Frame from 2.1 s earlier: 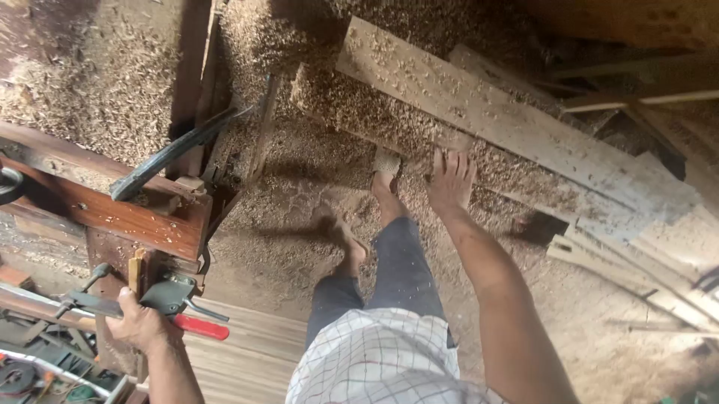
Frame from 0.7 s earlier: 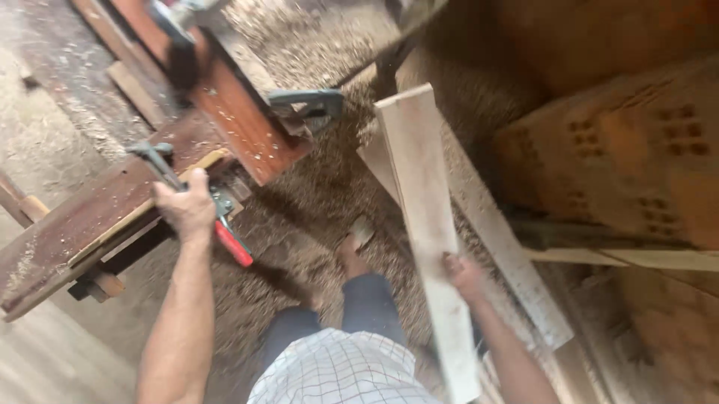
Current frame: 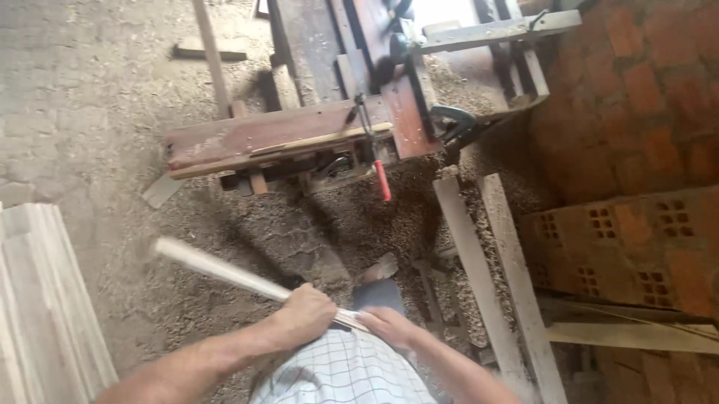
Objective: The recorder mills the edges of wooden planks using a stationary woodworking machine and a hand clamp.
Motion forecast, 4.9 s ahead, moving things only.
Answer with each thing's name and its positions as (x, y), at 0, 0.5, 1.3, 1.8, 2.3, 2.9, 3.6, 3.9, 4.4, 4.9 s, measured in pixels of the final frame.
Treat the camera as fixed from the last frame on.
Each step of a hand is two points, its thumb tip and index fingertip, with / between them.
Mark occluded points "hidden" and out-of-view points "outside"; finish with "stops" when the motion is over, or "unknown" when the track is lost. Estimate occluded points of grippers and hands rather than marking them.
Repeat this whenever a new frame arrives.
pale wooden plank: (320, 312) (347, 272) (236, 234) (197, 172) (61, 277) (221, 243) (221, 239) (234, 252) (209, 266) (202, 242)
reddish-brown wooden sliding carriage: (275, 137) (275, 137) (275, 137) (275, 137) (275, 137) (282, 65) outside stops
red-handled toggle clamp: (373, 151) (373, 151) (367, 148) (374, 160) (374, 160) (342, 95) (322, 53) stops
left hand: (324, 318)/(317, 319) (323, 280)/(315, 287) (216, 227)/(204, 258) (197, 158)/(169, 174) (39, 260)/(29, 292) (197, 244)/(190, 280) (209, 263)/(216, 292) (218, 263)/(229, 290) (202, 284)/(209, 306) (198, 259)/(212, 286)
right hand: (361, 315)/(358, 321) (337, 273)/(333, 260) (387, 189)/(385, 169) (393, 164)/(389, 159) (390, 147)/(394, 124) (348, 119)/(348, 116) (354, 170)/(377, 140) (357, 183)/(361, 161) (286, 138)/(291, 135) (342, 76)/(343, 50)

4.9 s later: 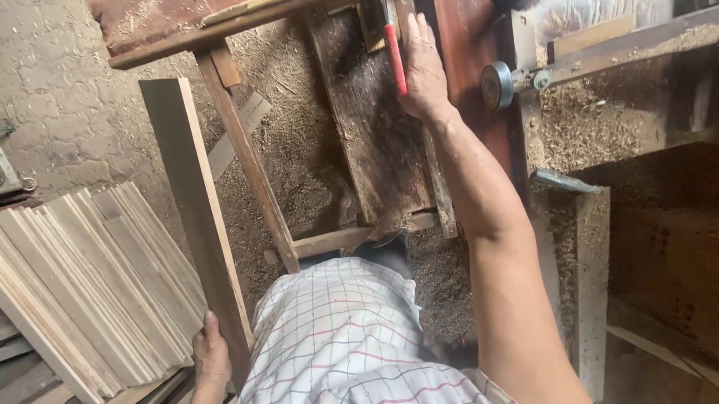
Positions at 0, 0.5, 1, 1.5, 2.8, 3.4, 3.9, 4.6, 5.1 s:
pale wooden plank: (213, 269) (268, 283) (245, 284) (248, 271) (268, 205) (294, 207) (283, 211) (251, 209) (272, 193)
reddish-brown wooden sliding carriage: (230, 11) (230, 11) (230, 11) outside (316, 223) (316, 223) (316, 223) (316, 223) (290, 217)
red-handled toggle clamp: (389, 20) (389, 20) (389, 20) (394, 13) (404, 246) (404, 246) (411, 239) (411, 230) (403, 220)
left hand: (208, 314)/(226, 327) (238, 321)/(246, 337) (218, 328)/(227, 346) (231, 311)/(240, 320) (296, 182)/(264, 187) (378, 228)/(365, 192) (377, 228)/(372, 196) (373, 229)/(367, 193) (369, 219)/(366, 182)
right hand: (407, 67)/(416, 22) (409, 254)/(426, 226) (331, 117)/(366, 81) (390, 60)/(408, 52) (414, 212)/(430, 188) (424, 170)/(429, 149) (404, 297)/(422, 253) (398, 275)/(408, 277) (406, 177)/(426, 138)

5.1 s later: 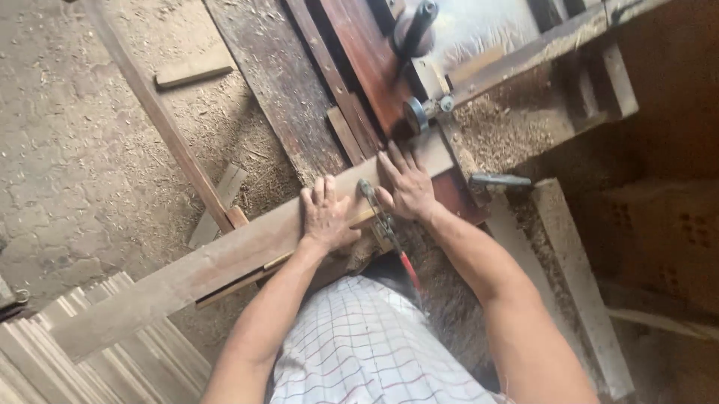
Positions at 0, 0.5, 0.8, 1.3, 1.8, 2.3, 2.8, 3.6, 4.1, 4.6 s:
pale wooden plank: (264, 238) (251, 219) (247, 194) (240, 177) (246, 159) (247, 147) (251, 143) (244, 141) (243, 137) (215, 122)
reddish-brown wooden sliding carriage: (286, 256) (304, 225) (300, 204) (295, 192) (290, 180) (287, 173) (285, 172) (283, 170) (281, 167) (274, 137)
red-handled toggle clamp: (389, 230) (378, 213) (369, 196) (366, 176) (359, 167) (357, 161) (356, 157) (354, 153) (352, 146) (343, 113)
left hand: (357, 237)/(344, 205) (306, 240)/(292, 207) (298, 220)/(285, 188) (291, 204)/(275, 178) (288, 193)/(275, 161) (287, 187)/(274, 156) (285, 183)/(273, 152) (282, 182)/(268, 151) (279, 175)/(267, 145) (286, 139)/(265, 105)
right hand: (376, 190)/(382, 153) (368, 169)/(369, 133) (357, 148)/(359, 111) (354, 130)/(356, 92) (348, 120)/(349, 84) (346, 111)/(347, 74) (345, 111)/(346, 74) (343, 103)/(346, 66) (339, 100)/(342, 62) (330, 66)/(333, 26)

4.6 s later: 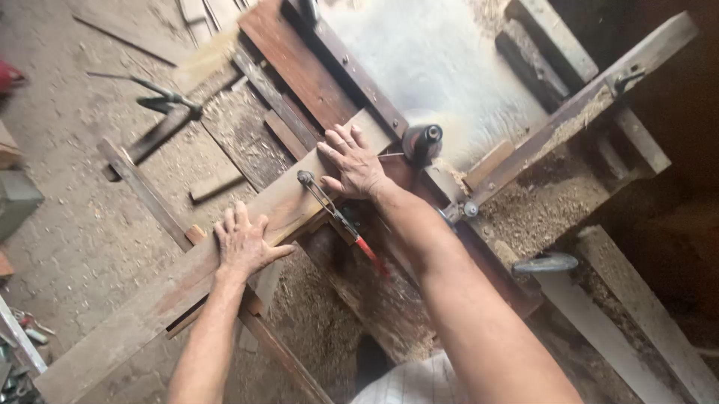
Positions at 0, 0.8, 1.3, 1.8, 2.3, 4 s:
pale wooden plank: (219, 256) (196, 212) (223, 285) outside hidden (521, 387)
reddish-brown wooden sliding carriage: (281, 241) (254, 202) (307, 275) outside stops
red-handled toggle clamp: (343, 222) (324, 176) (393, 274) outside stops
left hand: (290, 251)/(267, 220) (278, 202)/(249, 175) (226, 245)/(219, 261) outside unknown
right hand: (324, 178)/(322, 141) (340, 196)/(338, 211) (411, 308)/(415, 316) (450, 372)/(442, 358) outside outside

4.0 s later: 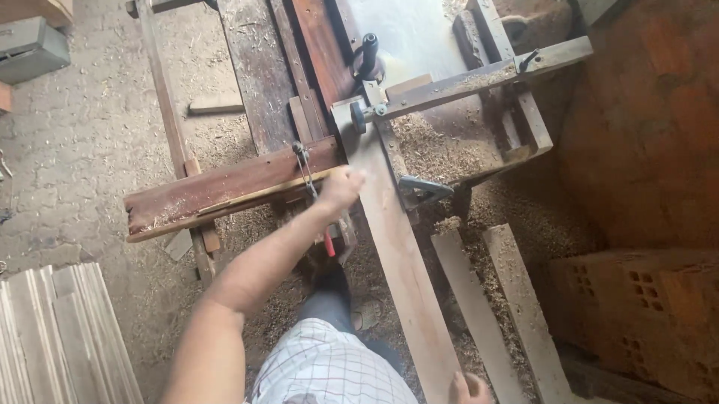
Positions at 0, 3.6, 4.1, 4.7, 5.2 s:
pale wooden plank: (402, 269) (356, 151) (352, 149) (341, 114) (333, 89)
left hand: (364, 174)/(358, 186) (343, 109)/(318, 121) (339, 102)/(319, 111) (322, 49)/(305, 61) (307, 26)/(288, 34)

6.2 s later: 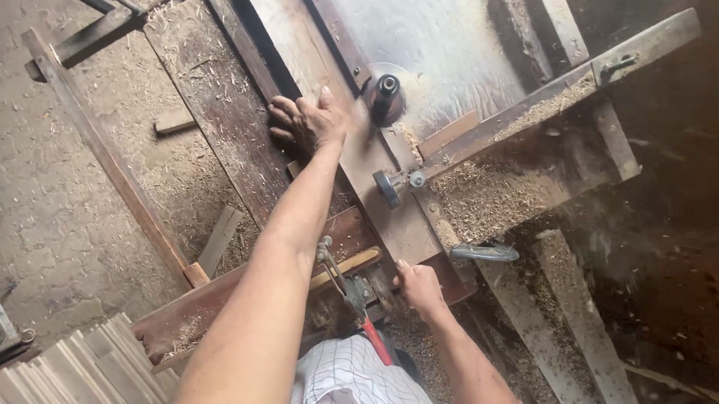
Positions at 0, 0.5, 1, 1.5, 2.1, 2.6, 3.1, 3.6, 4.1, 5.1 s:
pale wooden plank: (315, 73) (312, 53) (318, 66) (327, 71) (317, 65) (313, 63) (313, 62) (313, 62) (310, 56) (309, 54)
left hand: (325, 89)/(302, 104) (306, 65)/(280, 81) (357, 138)/(332, 150) (351, 120)/(326, 133) (342, 108)/(316, 121) (336, 99)/(315, 117) (346, 89)/(305, 106) (338, 79)/(298, 96) (332, 75)/(296, 94) (322, 59)/(287, 79)
right hand: (400, 261)/(397, 284) (386, 233)/(384, 258) (387, 224)/(389, 247) (369, 227)/(373, 214) (374, 217)/(363, 218) (375, 191)/(362, 206) (366, 183)/(355, 198) (361, 172)/(350, 191) (357, 166)/(345, 186) (346, 152)/(336, 173)

